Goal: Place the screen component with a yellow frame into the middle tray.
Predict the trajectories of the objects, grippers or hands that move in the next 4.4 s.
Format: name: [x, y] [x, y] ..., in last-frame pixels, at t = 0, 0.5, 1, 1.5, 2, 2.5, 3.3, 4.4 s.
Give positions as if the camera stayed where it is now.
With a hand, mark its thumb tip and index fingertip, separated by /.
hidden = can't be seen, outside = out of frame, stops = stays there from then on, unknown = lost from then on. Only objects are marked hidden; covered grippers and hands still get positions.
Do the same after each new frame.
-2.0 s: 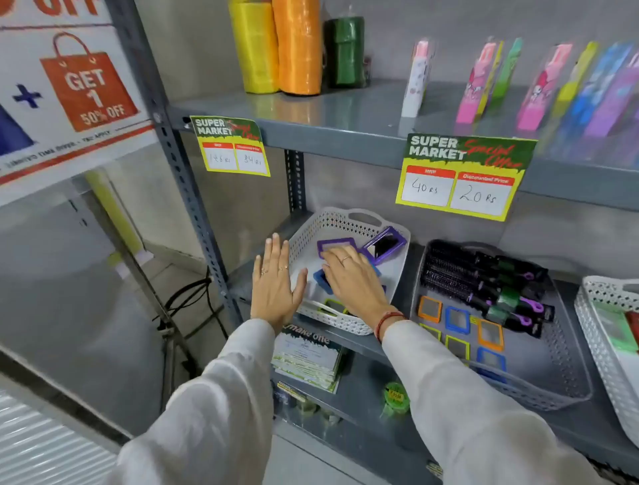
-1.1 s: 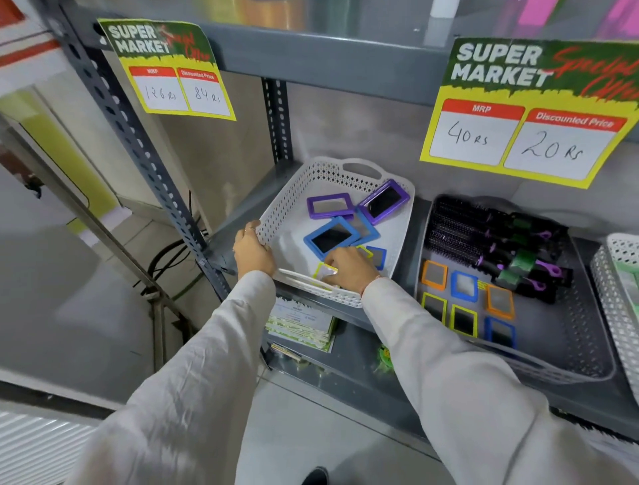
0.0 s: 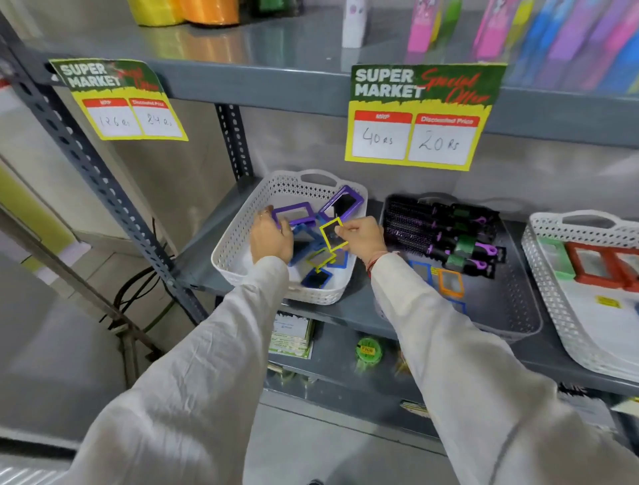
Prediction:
small yellow-framed screen: [334, 234] [429, 250] [479, 285] [486, 292] stops
small yellow-framed screen: [321, 260] [321, 260] [321, 260] [321, 260] [321, 260] [318, 258] [314, 254] [396, 229]
left hand: [281, 217]/[270, 207] [376, 241]/[352, 230] [365, 256]/[362, 256] [370, 254]/[364, 251] [362, 266]/[362, 253] [341, 245]/[331, 234] [276, 246]/[278, 252] [354, 238]/[344, 232]
right hand: [335, 227]/[338, 235] [432, 243]/[435, 247] [496, 283]/[497, 283] [505, 293]/[506, 290] [495, 298]/[494, 290] [414, 214]/[410, 206] [313, 260]/[325, 243] [395, 236]/[398, 235]

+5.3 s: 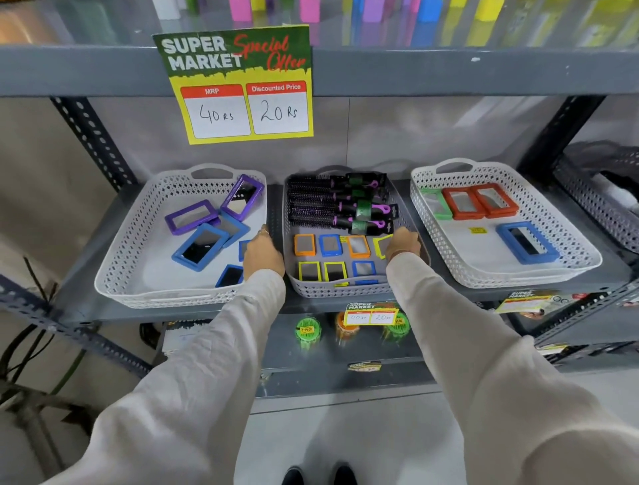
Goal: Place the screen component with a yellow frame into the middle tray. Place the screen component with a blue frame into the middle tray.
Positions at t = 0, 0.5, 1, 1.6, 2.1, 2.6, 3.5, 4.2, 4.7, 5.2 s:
small blue-framed screen: [245, 250] [245, 250] [245, 250] [245, 250] hidden hidden [370, 240] [388, 267] stops
left hand: [267, 249]/[269, 237] [267, 249]/[268, 236] [269, 243]/[266, 231] [185, 240]/[184, 242] [189, 249]/[187, 251] [189, 253]/[189, 251] [264, 237]/[258, 230] [269, 245]/[266, 234] [237, 220]/[232, 219] [169, 243]/[164, 238]
right hand: [399, 244]/[401, 241] [397, 245]/[396, 244] [397, 242]/[397, 236] [244, 228]/[242, 221] [235, 243]/[236, 234] [237, 239]/[244, 229] [369, 242]/[383, 239] [400, 252]/[404, 246] [349, 219]/[358, 203] [222, 267]/[238, 243]

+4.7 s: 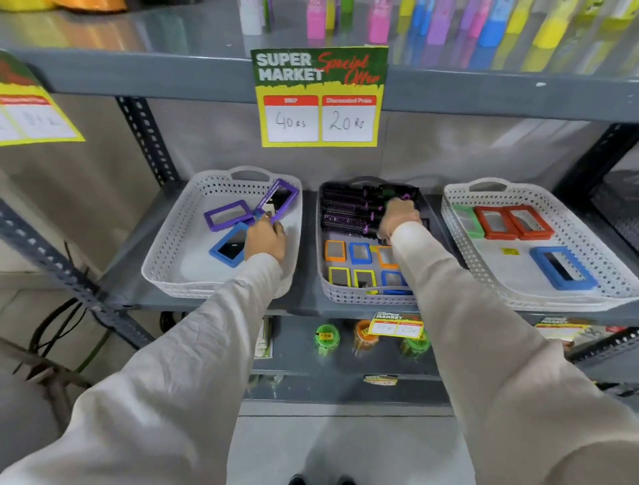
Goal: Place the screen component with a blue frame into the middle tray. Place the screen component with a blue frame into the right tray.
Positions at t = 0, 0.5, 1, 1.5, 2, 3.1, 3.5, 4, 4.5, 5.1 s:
small blue-framed screen: [261, 275] [261, 275] [257, 273] [310, 216] [405, 245] [410, 269] [412, 278] [411, 278] [415, 279] [421, 280]
left hand: [274, 220]/[268, 220] [209, 238]/[204, 233] [214, 245]/[214, 252] [257, 225]/[254, 227] [300, 246]/[294, 233] [299, 252]/[295, 234] [300, 251]/[295, 235] [300, 251]/[295, 232] [251, 224]/[245, 221] [199, 247]/[198, 240]
right hand: [381, 228]/[390, 213] [255, 265]/[271, 243] [258, 280]/[264, 259] [309, 215]/[305, 207] [403, 245]/[408, 237] [427, 274]/[432, 260] [416, 275]/[429, 260] [416, 277]/[426, 264] [377, 227]/[384, 219] [243, 240]/[262, 231]

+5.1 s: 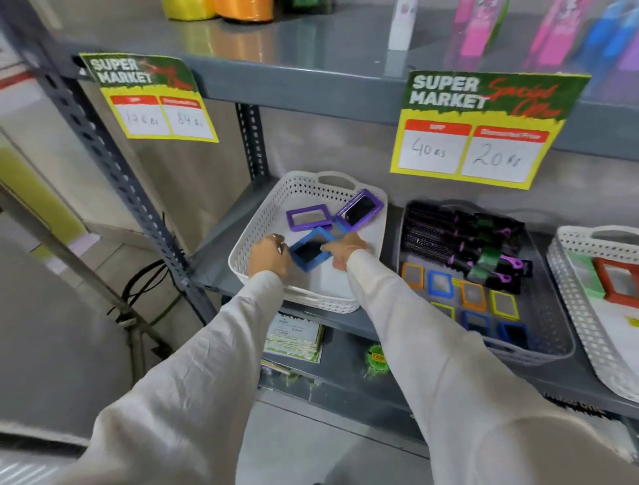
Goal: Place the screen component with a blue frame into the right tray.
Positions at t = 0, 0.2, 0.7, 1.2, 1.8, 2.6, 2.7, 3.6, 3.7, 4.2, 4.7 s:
large blue-framed screen: [313, 248] [311, 248] [313, 249] [335, 232] [540, 251] outside outside outside stops
left hand: [282, 246]/[280, 239] [279, 248]/[282, 246] [279, 248]/[283, 250] [294, 239]/[292, 240] [485, 247]/[469, 231] [600, 302]/[582, 281] [601, 306]/[582, 280] [607, 305]/[591, 277] [607, 290]/[589, 264] [398, 212]/[387, 208] [326, 237]/[316, 235]
right hand: [322, 247]/[340, 241] [312, 248]/[333, 247] [318, 252]/[324, 249] [341, 227]/[346, 229] [548, 242]/[545, 246] outside outside outside outside [444, 218]/[445, 217] [342, 239]/[352, 231]

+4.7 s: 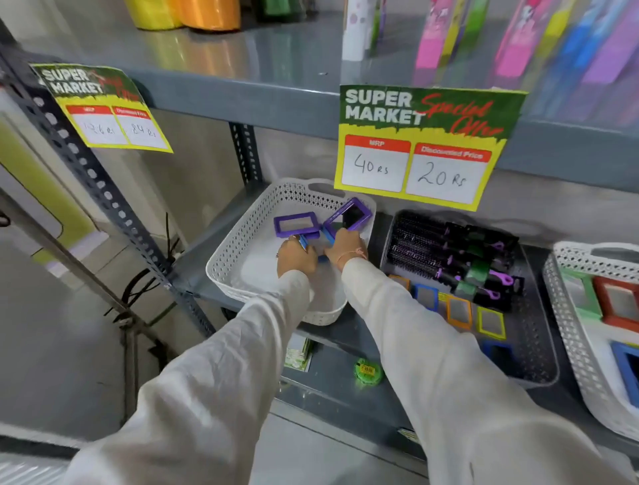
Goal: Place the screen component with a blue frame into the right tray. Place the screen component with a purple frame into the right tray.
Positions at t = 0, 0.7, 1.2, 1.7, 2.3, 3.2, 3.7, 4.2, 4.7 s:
large blue-framed screen: [318, 243] [317, 244] [347, 225] [511, 244] outside outside stops
left hand: [307, 246]/[299, 243] [305, 254]/[300, 256] [330, 244]/[323, 247] [492, 265]/[471, 253] [595, 341]/[589, 319] [587, 338]/[583, 314] [586, 332]/[583, 309] [454, 232]/[435, 220] [278, 234]/[264, 227]
right hand: [326, 249]/[337, 240] [312, 252]/[331, 245] [357, 223]/[362, 222] [524, 249]/[524, 254] outside outside outside [505, 241]/[513, 235] [320, 238]/[332, 235]

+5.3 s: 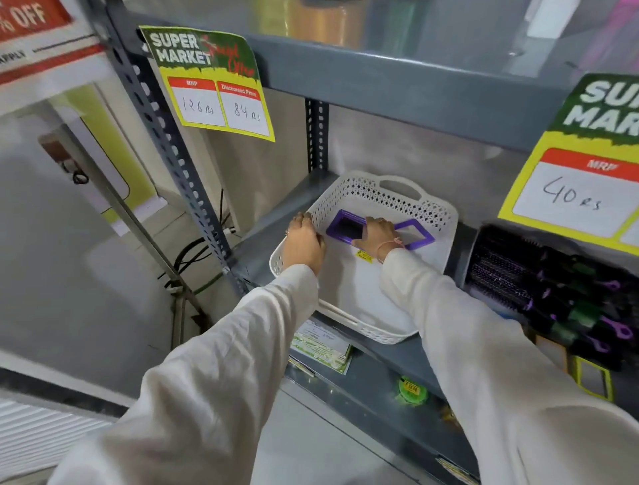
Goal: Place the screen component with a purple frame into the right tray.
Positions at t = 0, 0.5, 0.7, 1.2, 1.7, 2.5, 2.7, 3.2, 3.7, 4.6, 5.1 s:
purple-framed screen: [348, 228] [353, 238] [371, 232] [484, 241] outside outside outside outside hidden hidden hidden
left hand: [313, 233]/[307, 215] [315, 232]/[308, 219] [329, 227]/[320, 217] [442, 233]/[425, 219] outside outside outside outside [594, 280]/[566, 263] [374, 237]/[364, 228] [363, 235]/[362, 227]
right hand: [353, 239]/[368, 225] [359, 234]/[371, 237] [381, 232]/[387, 237] [503, 247]/[505, 249] outside outside outside outside outside [404, 241]/[414, 241] unknown

